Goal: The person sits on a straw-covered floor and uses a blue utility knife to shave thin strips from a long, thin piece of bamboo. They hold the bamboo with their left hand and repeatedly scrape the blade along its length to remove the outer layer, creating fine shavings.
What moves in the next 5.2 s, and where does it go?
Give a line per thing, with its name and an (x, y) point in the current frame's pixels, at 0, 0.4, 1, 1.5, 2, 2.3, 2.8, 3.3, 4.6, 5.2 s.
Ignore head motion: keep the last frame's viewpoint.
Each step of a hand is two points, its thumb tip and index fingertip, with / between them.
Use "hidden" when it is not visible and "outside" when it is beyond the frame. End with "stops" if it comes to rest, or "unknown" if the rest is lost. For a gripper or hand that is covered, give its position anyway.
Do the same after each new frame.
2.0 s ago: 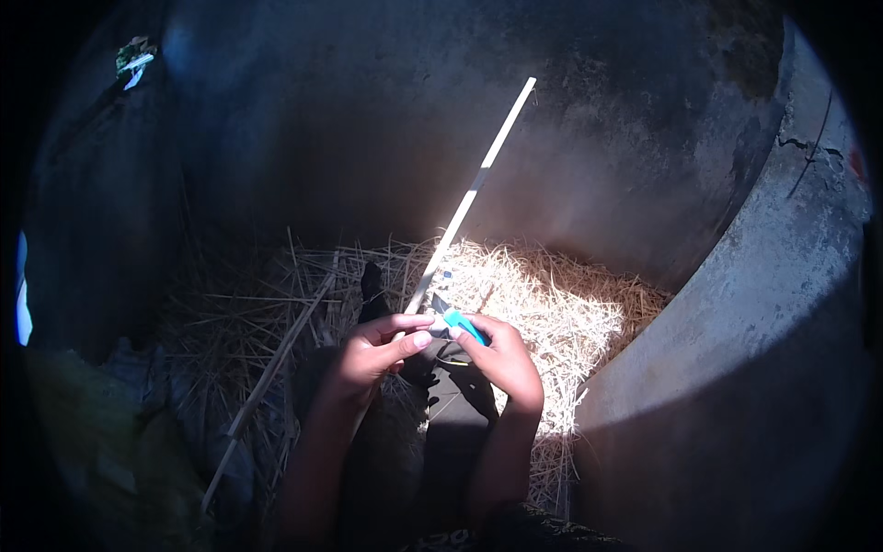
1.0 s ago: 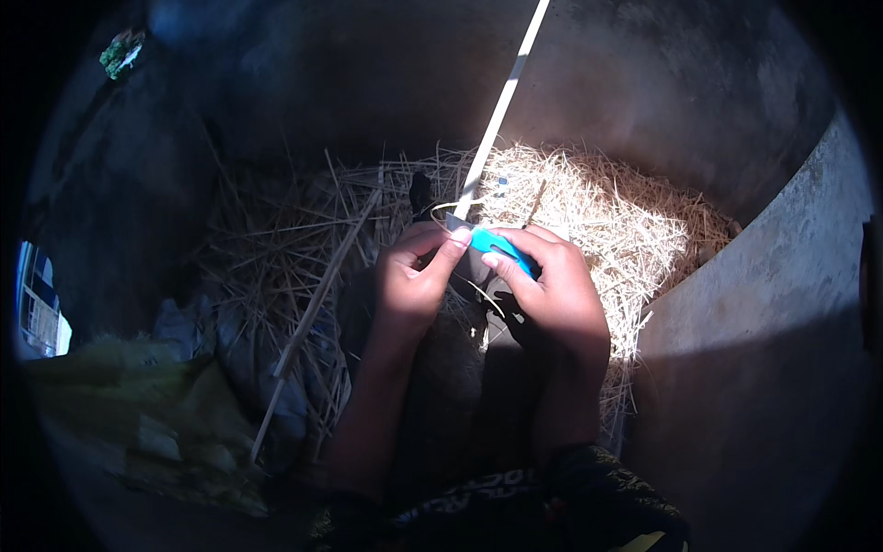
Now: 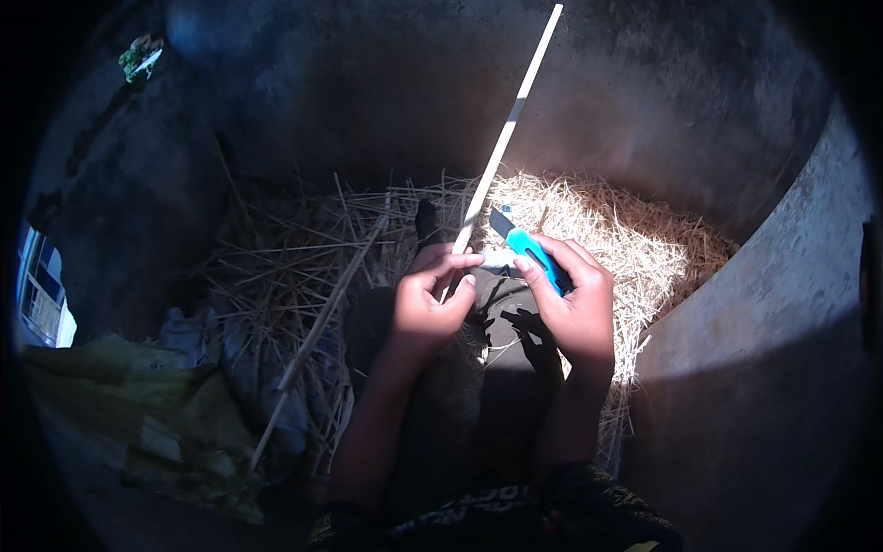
long thin bamboo strip: (481, 190) (478, 186) (474, 187) (470, 180) (473, 172) (475, 179) (487, 182) (497, 202) (484, 202) (493, 212)
blue utility knife: (534, 257) (491, 276) (487, 287) (488, 288) (536, 264) (545, 252) (537, 241) (496, 271) (479, 299) (493, 302)
left hand: (475, 278)/(481, 260) (465, 273)/(469, 267) (451, 269)/(458, 269) (446, 270)/(453, 266) (441, 262)/(448, 252) (439, 260)/(456, 259) (439, 270)/(452, 268) (449, 284)/(455, 296) (457, 322)/(471, 335) (469, 338)/(481, 353)
right hand: (527, 263)/(533, 239) (485, 285)/(490, 265) (474, 297)/(479, 282) (477, 297)/(484, 282) (526, 271)/(531, 257) (538, 257)/(540, 251) (536, 251)/(533, 242) (479, 260)/(488, 282) (462, 289)/(469, 297) (494, 294)/(492, 291)

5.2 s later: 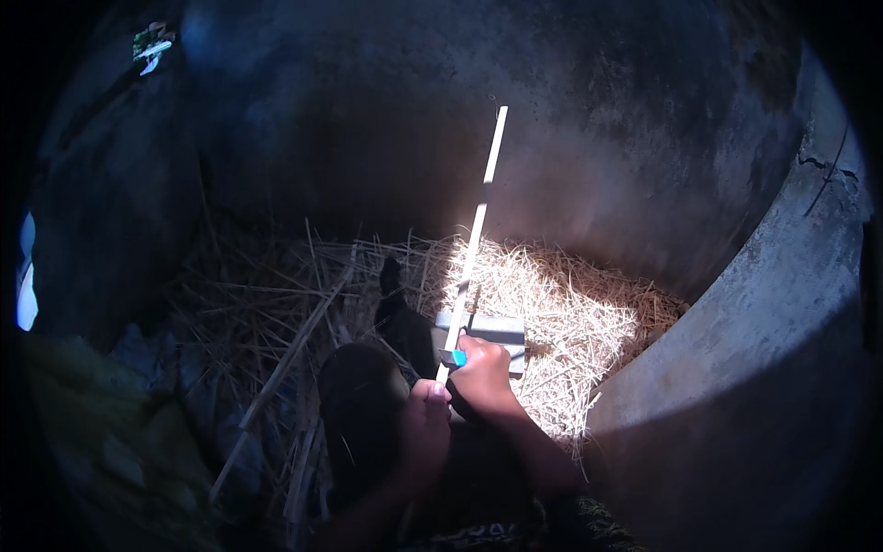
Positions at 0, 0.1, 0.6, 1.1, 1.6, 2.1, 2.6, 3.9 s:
long thin bamboo strip: (466, 276) (470, 284) (503, 284) (526, 307) (558, 316) (567, 321) (524, 334) (451, 328)
blue utility knife: (458, 357) (469, 340) (502, 319) (523, 335) (613, 221) (652, 205) (660, 243) (504, 406)
left hand: (439, 388)/(450, 402) (442, 394)/(450, 407) (461, 399)/(465, 411) (479, 408)/(481, 418) (501, 415)/(497, 426) (457, 450)/(459, 452) (412, 470)/(414, 481) (459, 384)/(471, 386)
right hand: (459, 350)/(458, 347) (463, 334)/(463, 331) (503, 315)/(503, 314) (524, 323)/(524, 325) (608, 219)/(612, 222) (655, 210)/(656, 215) (647, 244)/(650, 249) (471, 422)/(476, 411)

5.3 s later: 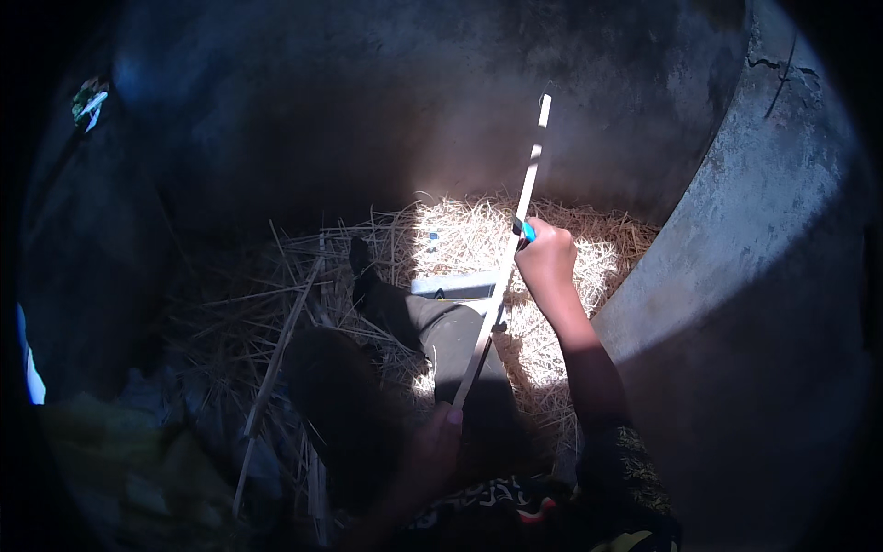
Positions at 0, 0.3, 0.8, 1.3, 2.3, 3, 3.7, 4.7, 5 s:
long thin bamboo strip: (504, 276) (504, 279) (480, 271) (467, 265) (419, 254) (404, 277) (471, 277) (454, 293) (448, 302)
blue utility knife: (528, 232) (521, 263) (505, 274) (506, 160) (488, 252) (476, 359) (600, 235) (615, 206) (559, 238)
left hand: (462, 412)/(462, 427) (451, 416)/(457, 432) (424, 404)/(426, 429) (425, 433)/(430, 460) (404, 396)/(398, 371) (423, 366)/(431, 373) (408, 412)/(411, 386) (324, 439)/(317, 415) (336, 441)/(330, 430)
right hand: (526, 232)/(526, 237) (511, 262)/(515, 265) (506, 270)/(507, 269) (510, 165)/(510, 172) (486, 267)/(497, 253) (444, 376)/(449, 373) (568, 218)/(575, 212) (601, 178)/(593, 193) (543, 201)/(532, 201)

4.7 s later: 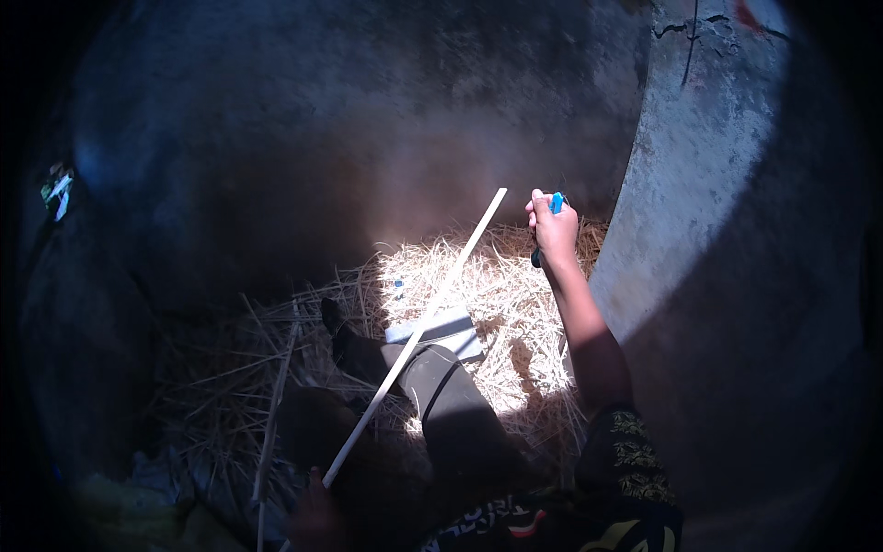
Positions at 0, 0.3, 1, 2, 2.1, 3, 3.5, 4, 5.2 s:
long thin bamboo strip: (415, 337) (410, 346) (409, 309) (441, 307) (439, 307) (456, 309) (484, 301) (524, 304) (452, 338)
blue utility knife: (552, 217) (502, 262) (445, 389) (449, 360) (449, 360) (463, 356) (503, 293) (511, 256) (516, 263)
left hand: (323, 493)/(311, 472) (333, 493)/(327, 484) (403, 440)/(412, 439) (425, 444)/(431, 443) (426, 444)/(431, 442) (438, 456)/(442, 464) (450, 461)/(467, 478) (470, 467)/(469, 474) (404, 488)/(407, 503)
right hand: (533, 194)/(528, 210) (476, 232)/(469, 233) (423, 374)/(444, 390) (439, 343)/(446, 349) (441, 339)/(447, 346) (461, 342)/(460, 338) (494, 289)/(501, 290) (505, 263)/(508, 267) (484, 244)/(483, 262)

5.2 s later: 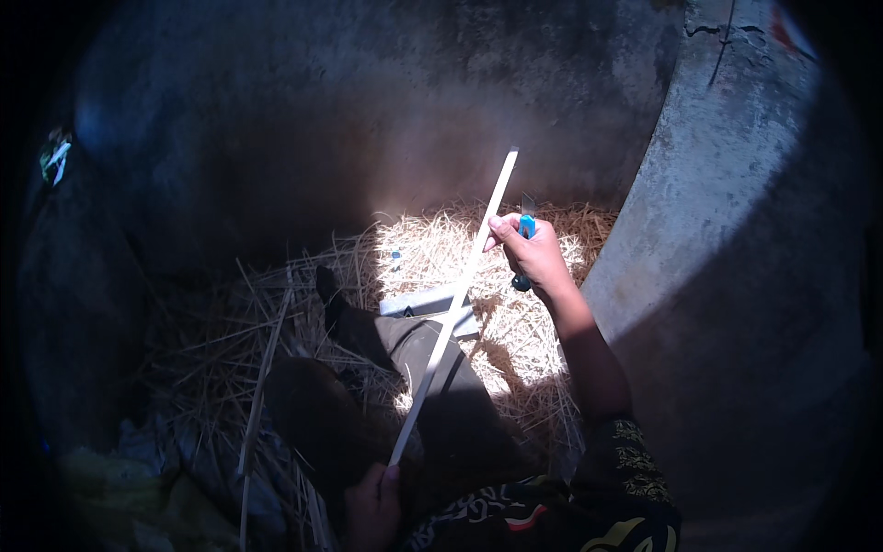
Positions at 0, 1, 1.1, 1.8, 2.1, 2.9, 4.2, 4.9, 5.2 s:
long thin bamboo strip: (453, 315) (410, 290) (388, 282) (449, 238) (451, 254) (450, 262) (437, 268) (430, 277) (432, 299)
blue utility knife: (526, 241) (502, 310) (500, 313) (482, 325) (458, 347) (447, 349) (453, 336) (438, 319) (473, 257)
left hand: (394, 469)/(395, 484) (372, 460)/(384, 478) (359, 453)/(372, 472) (449, 342)/(442, 300) (447, 346)/(444, 333) (439, 361)/(430, 342) (409, 352)/(400, 337) (405, 370)/(405, 364) (401, 386)/(405, 383)
right hand: (494, 219)/(491, 237) (491, 288)/(492, 291) (495, 289)/(494, 297) (481, 308)/(476, 317) (455, 331)/(451, 332) (449, 350)/(446, 349) (444, 342)/(448, 325) (433, 330)/(435, 316) (459, 267)/(464, 259)

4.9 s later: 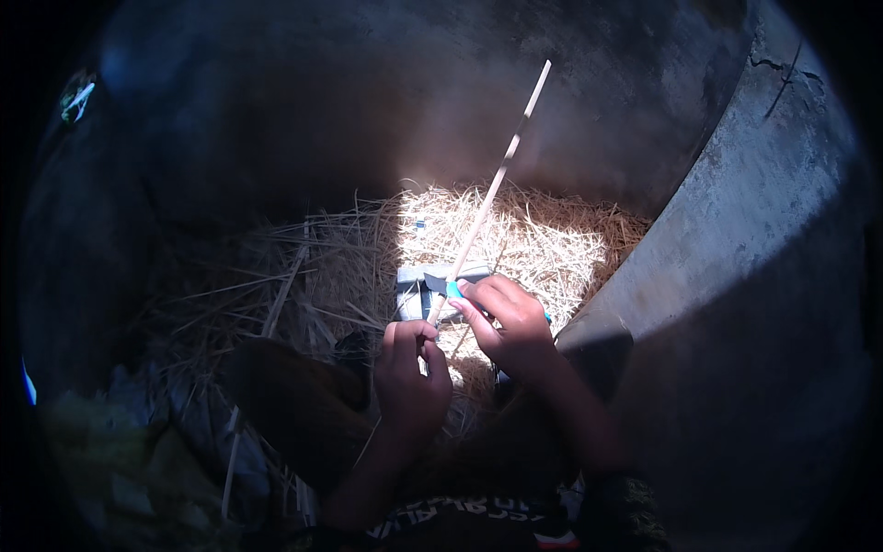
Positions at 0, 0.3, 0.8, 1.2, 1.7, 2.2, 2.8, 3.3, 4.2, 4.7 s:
long thin bamboo strip: (465, 251) (463, 274) (419, 244) (443, 263) (442, 255) (461, 257) (490, 257) (479, 268) (525, 274) (439, 298)
blue utility knife: (466, 295) (510, 237) (443, 280) (486, 246) (458, 280) (532, 241) (530, 256) (498, 267) (621, 148) (474, 261)
left hand: (424, 345)/(426, 339) (419, 361)/(424, 359) (389, 358)/(398, 351) (400, 369)/(408, 361) (403, 364)/(415, 355) (400, 384)/(411, 377) (432, 381)/(428, 368) (440, 346)/(447, 371) (464, 397)/(467, 413) (425, 354)/(431, 358)
right hand: (460, 307)/(464, 292) (495, 245)/(500, 238) (440, 294)/(445, 282) (475, 255)/(483, 247) (452, 299)/(457, 286) (517, 233)/(520, 235) (510, 245)/(503, 239) (498, 272)/(493, 260) (608, 143)/(612, 149) (471, 263)/(475, 260)

